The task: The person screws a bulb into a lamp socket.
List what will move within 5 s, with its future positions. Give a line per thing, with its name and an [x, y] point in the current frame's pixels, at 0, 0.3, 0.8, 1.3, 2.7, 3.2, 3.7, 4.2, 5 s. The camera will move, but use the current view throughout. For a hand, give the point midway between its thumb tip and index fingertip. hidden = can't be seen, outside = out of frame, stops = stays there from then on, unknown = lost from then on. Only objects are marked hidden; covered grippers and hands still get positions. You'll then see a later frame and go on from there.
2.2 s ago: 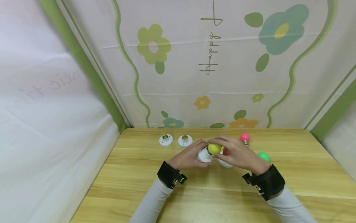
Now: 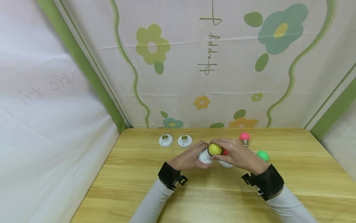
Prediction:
yellow light bulb: [215, 149] [215, 150] [214, 149] [213, 148] [209, 149] [209, 149] [208, 149] stops
left hand: [213, 159] [213, 160] [213, 159] [215, 155] [212, 151] stops

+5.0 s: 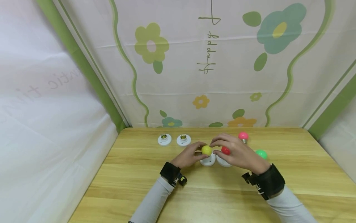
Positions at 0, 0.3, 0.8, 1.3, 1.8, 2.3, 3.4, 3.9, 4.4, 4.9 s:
green light bulb: [261, 155] [261, 155] [261, 155] [261, 155] [261, 155] [261, 155] [257, 156] [256, 157] [253, 153] [246, 148]
left hand: [209, 152] [209, 151] [206, 147] [190, 139] [186, 138] [185, 137] [185, 141] stops
right hand: [212, 152] [212, 152] [213, 152] [217, 151] [234, 152] [250, 154] [258, 158] [257, 159] [253, 155] [246, 149]

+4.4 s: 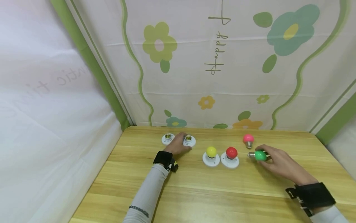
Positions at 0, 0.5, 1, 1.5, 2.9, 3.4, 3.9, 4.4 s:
white lamp socket: [189, 141] [189, 140] [190, 140] [192, 139] [196, 141] [197, 142] [198, 142] [203, 146]
green light bulb: [260, 155] [253, 151] [248, 147] [242, 144] [234, 143] [230, 141] [228, 139] [226, 139]
left hand: [190, 142] [190, 141] [191, 142] [193, 141] [198, 143] [201, 144] [203, 144] [208, 148]
right hand: [259, 158] [252, 152] [247, 149] [240, 146] [232, 145] [228, 143] [225, 141] [224, 141]

